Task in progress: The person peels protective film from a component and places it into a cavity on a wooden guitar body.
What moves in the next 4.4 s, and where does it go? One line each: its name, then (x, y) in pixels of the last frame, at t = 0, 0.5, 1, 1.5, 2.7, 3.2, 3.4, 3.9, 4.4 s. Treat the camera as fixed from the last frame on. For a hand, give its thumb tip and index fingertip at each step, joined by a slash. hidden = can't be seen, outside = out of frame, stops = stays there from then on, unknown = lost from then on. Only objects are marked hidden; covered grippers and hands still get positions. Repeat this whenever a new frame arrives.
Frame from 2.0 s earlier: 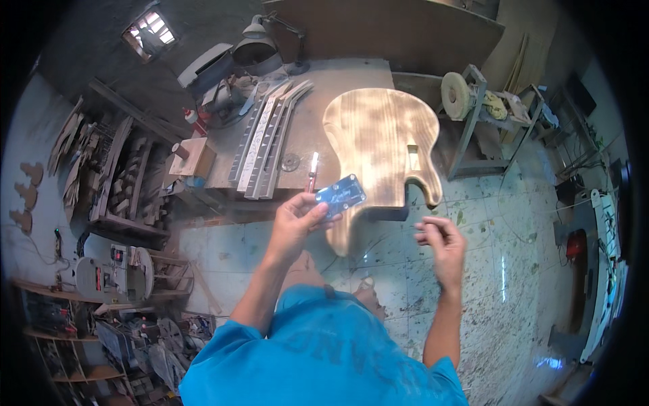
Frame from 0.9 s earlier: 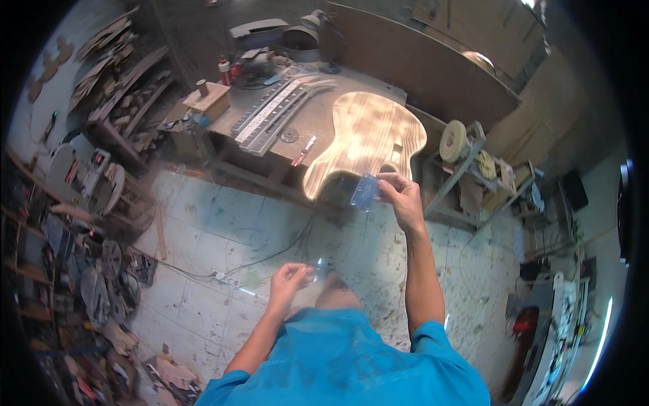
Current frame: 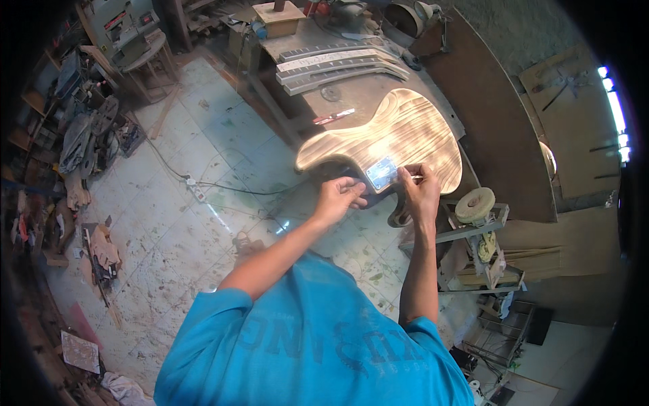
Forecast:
left hand: (363, 183)/(364, 185) (369, 181)/(371, 185) (351, 195)/(353, 195) (354, 183)/(373, 180) (355, 155)/(388, 158) (355, 154)/(384, 154) (353, 156)/(383, 156) (355, 153)/(386, 158) (328, 183)/(350, 191)
right hand: (398, 173)/(405, 170) (378, 189)/(389, 167) (377, 188)/(393, 166) (412, 192)/(409, 160) (394, 186)/(401, 162) (411, 182)/(411, 163) (391, 179)/(403, 163) (370, 189)/(391, 165) (372, 189)/(392, 164)

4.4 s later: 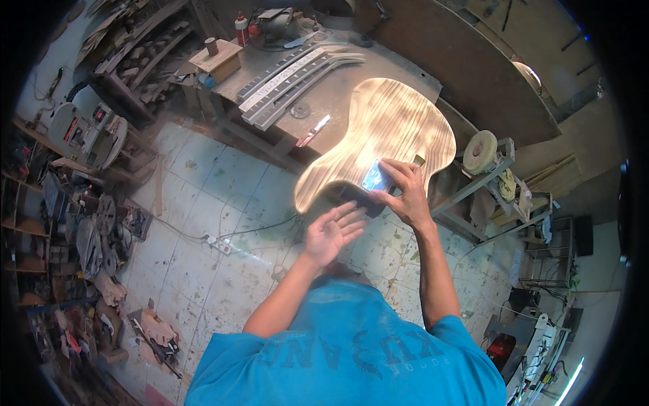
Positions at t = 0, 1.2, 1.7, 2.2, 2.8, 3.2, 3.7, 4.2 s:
left hand: (332, 208)/(355, 203) (280, 223)/(293, 215) (275, 224)/(287, 216) (261, 220)/(271, 210) (293, 183)/(296, 173) (320, 172)/(322, 161) (339, 172)/(340, 157) (355, 181)/(360, 167)
right hand: (374, 194)/(383, 162) (379, 186)/(387, 167) (379, 185)/(386, 167) (380, 182)/(388, 165) (408, 174)/(403, 162) (414, 176)/(408, 164) (369, 198)/(392, 162) (367, 204)/(392, 174)

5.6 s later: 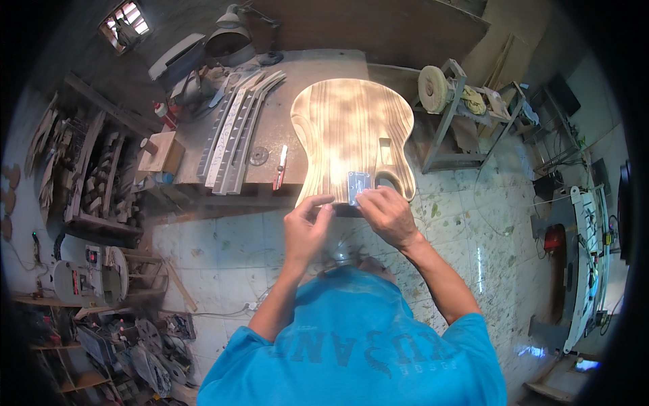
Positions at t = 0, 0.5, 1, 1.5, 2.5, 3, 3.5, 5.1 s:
shiny metal neck plate: (359, 188) (376, 210) (371, 223) (370, 229) (342, 233) (347, 236) stops
left hand: (328, 205)/(331, 197) (358, 203)/(363, 206) (357, 211)/(362, 214) (357, 214)/(360, 214) (313, 211)/(340, 212) (325, 204)/(349, 219) (332, 203)/(352, 216) (340, 203)/(353, 219)
right hand: (365, 206)/(363, 195) (398, 203)/(388, 205) (395, 216)/(387, 217) (391, 221)/(386, 225) (354, 259)/(354, 252) (351, 258)/(353, 249) (352, 262)/(360, 255) (355, 259)/(357, 253)

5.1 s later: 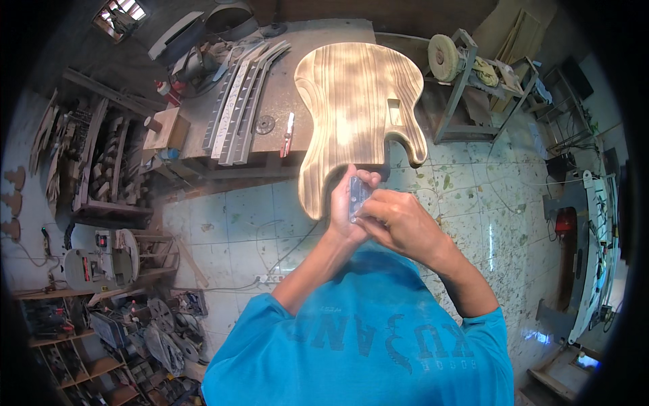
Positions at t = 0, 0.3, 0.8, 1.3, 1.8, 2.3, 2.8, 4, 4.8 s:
shiny metal neck plate: (359, 199) (361, 200) (368, 187) (369, 192) (370, 197) (369, 192) stops
left hand: (349, 165)/(363, 180) (338, 161)/(360, 179) (322, 163)/(387, 171) (321, 168)/(387, 183) (335, 170)/(384, 181) (334, 170)/(382, 180) (333, 170)/(380, 179) (331, 170)/(379, 184) (334, 168)/(368, 158)
right hand: (364, 223)/(367, 216) (385, 205)/(383, 199) (387, 199)/(386, 189) (388, 175)/(386, 164) (389, 185)/(385, 176) (388, 189)/(384, 170) (385, 191)/(380, 172) stops

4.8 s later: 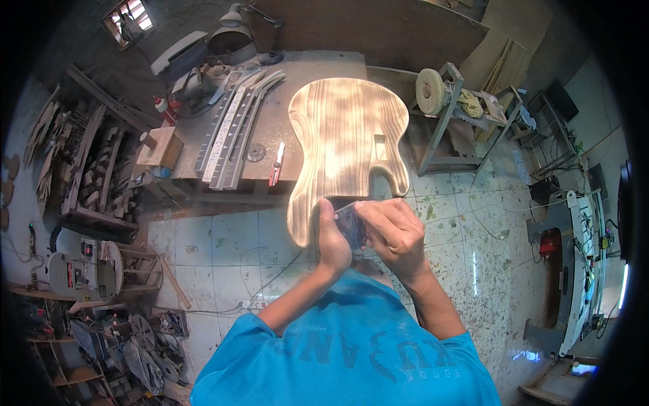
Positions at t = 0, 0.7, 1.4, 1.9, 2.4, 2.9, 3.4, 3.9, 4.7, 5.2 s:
left hand: (322, 199)/(353, 190) (322, 197)/(362, 207) (319, 197)/(357, 205) (318, 192)/(367, 214) (323, 190)/(367, 214) (328, 188)/(369, 216) (329, 188)/(368, 213) (331, 187)/(370, 209) (326, 190)/(371, 216) (329, 197)/(370, 213)

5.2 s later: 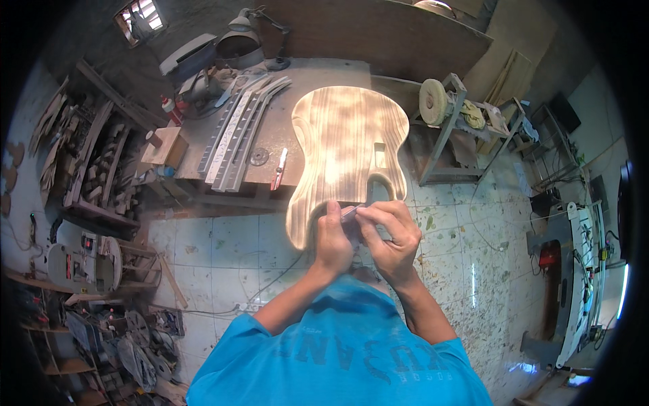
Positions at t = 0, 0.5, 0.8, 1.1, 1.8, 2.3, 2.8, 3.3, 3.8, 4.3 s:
left hand: (327, 201)/(367, 219) (324, 200)/(369, 215) (328, 201)/(367, 215) (339, 205)/(365, 217) (335, 203)/(367, 220) (345, 206)/(366, 218) (348, 207)/(360, 220) (338, 201)/(366, 221) (341, 202)/(367, 218) (346, 204)/(363, 223)
right hand: (361, 221)/(362, 211) (360, 217)/(373, 207) (361, 214)/(371, 207) (363, 212)/(373, 210) (368, 213)/(372, 207) (368, 214)/(371, 208) (360, 214)/(371, 212) (368, 218)/(377, 214) stops

